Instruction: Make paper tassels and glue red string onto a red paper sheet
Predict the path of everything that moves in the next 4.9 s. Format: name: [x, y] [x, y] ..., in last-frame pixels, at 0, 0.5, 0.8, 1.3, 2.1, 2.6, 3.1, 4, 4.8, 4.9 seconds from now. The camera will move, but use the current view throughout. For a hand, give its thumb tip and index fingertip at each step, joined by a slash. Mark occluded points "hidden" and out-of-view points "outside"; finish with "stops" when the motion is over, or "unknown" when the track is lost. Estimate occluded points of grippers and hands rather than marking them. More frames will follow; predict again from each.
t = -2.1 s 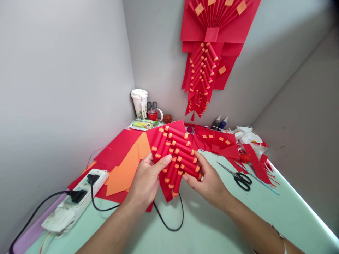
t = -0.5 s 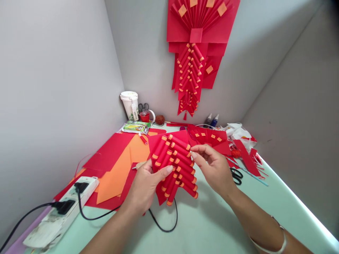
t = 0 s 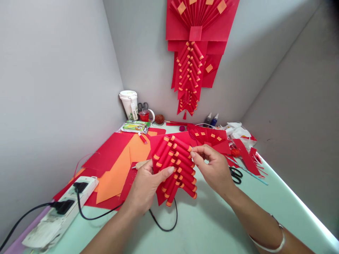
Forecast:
red paper sheet with rolled paper firecrackers: [174, 165] [174, 165] [173, 165] [175, 167] [162, 157] [162, 155] [161, 155] [163, 153] [159, 154] [159, 154]
left hand: [175, 166]/[172, 160] [174, 165]/[171, 158] [174, 166]/[172, 158] [176, 166]/[174, 160] [158, 155]/[157, 150] [168, 165]/[167, 155] [169, 166]/[167, 156] [170, 167]/[168, 157] [164, 161]/[162, 153] [164, 161]/[163, 154]
right hand: [194, 154]/[191, 156] [194, 154]/[193, 157] [194, 153]/[190, 154] [194, 155]/[192, 156] [184, 164]/[185, 154] [179, 169]/[177, 155] [177, 171]/[178, 154] [178, 171]/[181, 151] [177, 187]/[171, 185] [173, 190]/[168, 186]

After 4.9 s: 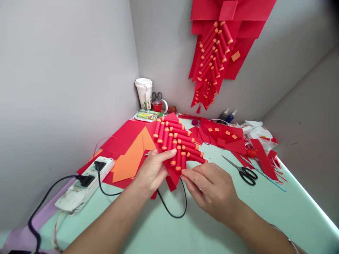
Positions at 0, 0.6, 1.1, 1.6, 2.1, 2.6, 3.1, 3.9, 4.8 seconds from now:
red paper sheet with rolled paper firecrackers: [175, 143] [183, 146] [180, 146] [193, 154] [195, 156] [195, 156] [193, 155] [192, 148] [206, 133]
left hand: [179, 151]/[178, 143] [191, 157]/[189, 151] [181, 151]/[180, 147] [191, 161]/[191, 153] [193, 163]/[193, 155] [191, 156]/[191, 148] [188, 153]/[188, 146] [188, 152]/[185, 144] [196, 164]/[190, 151]
right hand: [187, 179]/[183, 175] [188, 180]/[178, 176] [192, 237]/[194, 241] [217, 139]/[213, 133] [210, 142]/[214, 133] [211, 144]/[209, 140] [205, 147]/[205, 143] [202, 151]/[200, 145] [214, 142]/[216, 131]

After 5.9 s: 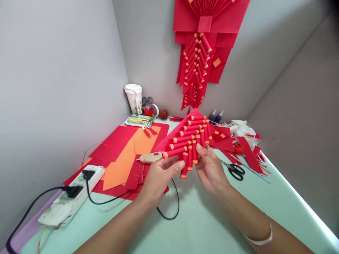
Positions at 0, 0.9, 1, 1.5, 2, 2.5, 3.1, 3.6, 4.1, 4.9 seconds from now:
red paper sheet with rolled paper firecrackers: [191, 140] [192, 137] [191, 137] [191, 137] [196, 136] [182, 152] [181, 153] [205, 152] [214, 170] [205, 165]
left hand: [185, 161]/[185, 153] [183, 161]/[182, 164] [183, 161]/[182, 164] [183, 160]/[183, 165] [169, 150]/[173, 154] [173, 153]/[170, 153] [175, 154]/[175, 154] [201, 194]/[195, 193] [194, 186]/[190, 195] [198, 173]/[193, 166]
right hand: [198, 144]/[196, 138] [196, 147]/[197, 138] [196, 147]/[198, 139] [195, 148]/[197, 137] [204, 138]/[204, 131] [190, 155]/[188, 147] [188, 157]/[186, 148] [212, 154]/[206, 145] [221, 172]/[215, 162] [212, 170]/[208, 158]

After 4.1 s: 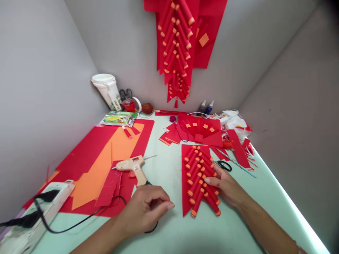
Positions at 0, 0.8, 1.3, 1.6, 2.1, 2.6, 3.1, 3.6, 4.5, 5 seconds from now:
red paper sheet with rolled paper firecrackers: [199, 176] [186, 177] [174, 172] [171, 169] [160, 158] [164, 157] [166, 157] [177, 172] [175, 165] [232, 185]
left hand: [173, 204]/[170, 211] [176, 192]/[174, 177] [167, 193]/[164, 172] [167, 191]/[165, 171] [159, 178]/[158, 162] [166, 180]/[161, 165] [166, 180]/[162, 165] [175, 195]/[171, 176] [172, 190]/[169, 173] [178, 214]/[178, 197]
right hand: [205, 180]/[201, 166] [193, 183]/[191, 166] [186, 200]/[186, 186] [184, 193]/[183, 180] [173, 181]/[174, 167] [176, 179]/[177, 167] [176, 179]/[178, 166] [200, 163]/[193, 158] [187, 173]/[185, 164] [244, 184]/[233, 172]

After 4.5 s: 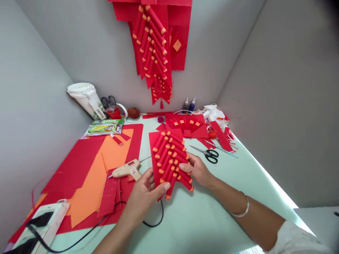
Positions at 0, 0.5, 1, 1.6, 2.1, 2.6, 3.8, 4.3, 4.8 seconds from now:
red paper sheet with rolled paper firecrackers: [169, 160] [219, 166] [209, 169] [214, 165] [186, 176] [186, 176] [186, 162] stops
left hand: [170, 182]/[165, 170] [179, 201]/[176, 188] unknown
right hand: [181, 165]/[178, 159] [227, 164]/[218, 156] [217, 169]/[211, 164] [225, 172]/[221, 165] [210, 181]/[200, 176] [207, 184]/[199, 178] [210, 141]/[210, 137] [218, 135]/[219, 132] [213, 134]/[214, 131]

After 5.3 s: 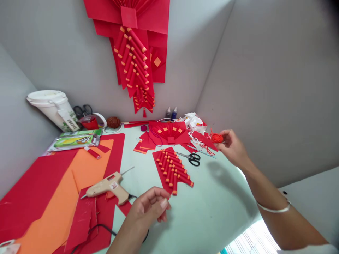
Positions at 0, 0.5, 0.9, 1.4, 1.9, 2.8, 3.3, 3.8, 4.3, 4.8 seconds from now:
ball of red string: [217, 138] [171, 202] [158, 205] [152, 211] [157, 234] hidden hidden hidden [167, 219] [167, 219]
small red paper tassel: hidden hidden hidden hidden hidden hidden [191, 141] [153, 154] [148, 178] [152, 189]
left hand: [168, 197]/[170, 199] [175, 201]/[178, 192] [158, 195]/[169, 194] [155, 191]/[164, 206] [170, 224]/[169, 239] unknown
right hand: [216, 143]/[219, 138] [183, 202]/[177, 182] [196, 161]/[195, 159] [181, 219]/[181, 219] [191, 141]/[192, 139] [205, 136]/[206, 136] [200, 142]/[201, 145] [165, 155]/[165, 157] [161, 177]/[160, 179] [164, 193]/[160, 187]

